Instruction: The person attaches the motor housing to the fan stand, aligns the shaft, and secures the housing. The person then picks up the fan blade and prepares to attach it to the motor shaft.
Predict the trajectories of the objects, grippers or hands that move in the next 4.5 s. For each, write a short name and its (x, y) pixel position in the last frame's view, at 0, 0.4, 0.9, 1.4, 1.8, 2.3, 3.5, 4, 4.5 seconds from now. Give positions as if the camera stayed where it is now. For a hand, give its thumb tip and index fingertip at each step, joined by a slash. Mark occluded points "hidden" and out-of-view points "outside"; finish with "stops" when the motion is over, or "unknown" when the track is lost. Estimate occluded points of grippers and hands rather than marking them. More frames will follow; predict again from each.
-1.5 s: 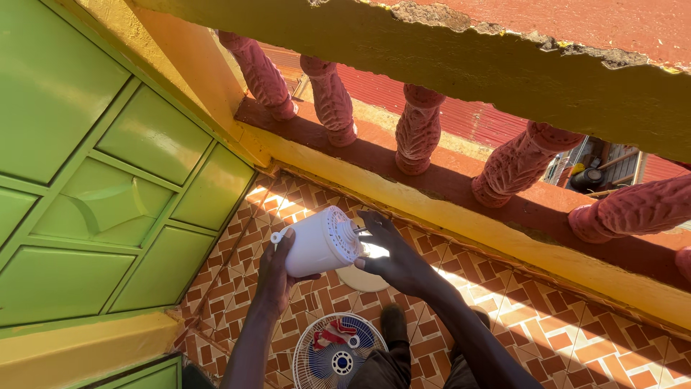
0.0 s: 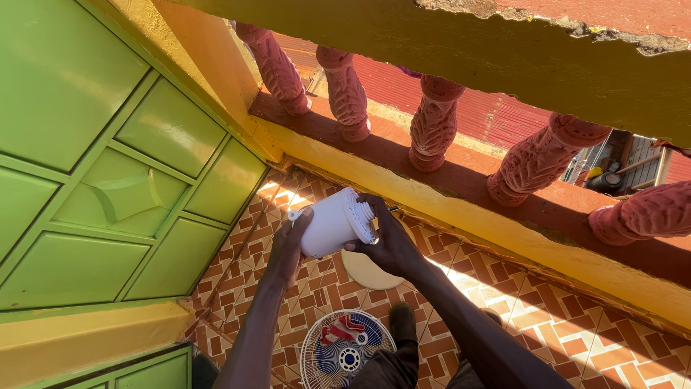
white fan motor housing: (335, 223) (336, 226) (332, 235) (331, 234) (332, 230) (332, 228) (342, 236) (338, 231) (341, 222)
left hand: (305, 212)/(319, 215) (307, 212)/(321, 212) (305, 219)/(321, 219) (306, 218)/(322, 220) (308, 215)/(323, 215) (306, 212)/(321, 213) (318, 222)/(322, 206) (311, 216)/(319, 215) (310, 201)/(319, 215)
right hand: (344, 250)/(359, 199) (339, 258)/(372, 192) (355, 263)/(367, 204) (365, 253)/(360, 204) (366, 250)/(363, 205) (363, 248)/(370, 197) (363, 234)/(369, 207) (369, 215)/(367, 204) (384, 223)/(373, 215)

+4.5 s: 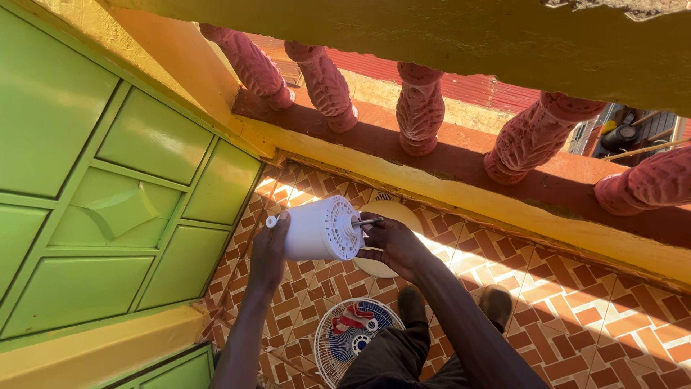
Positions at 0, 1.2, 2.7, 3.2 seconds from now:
white fan motor housing: (320, 230) (333, 234) (321, 264) (361, 270)
left hand: (282, 214)/(297, 224) (301, 227)/(306, 223) (343, 228)/(349, 239) (362, 216)/(369, 234)
right hand: (365, 227)/(355, 217) (380, 234)/(363, 245) (367, 258)/(357, 259) (415, 248)/(402, 252)

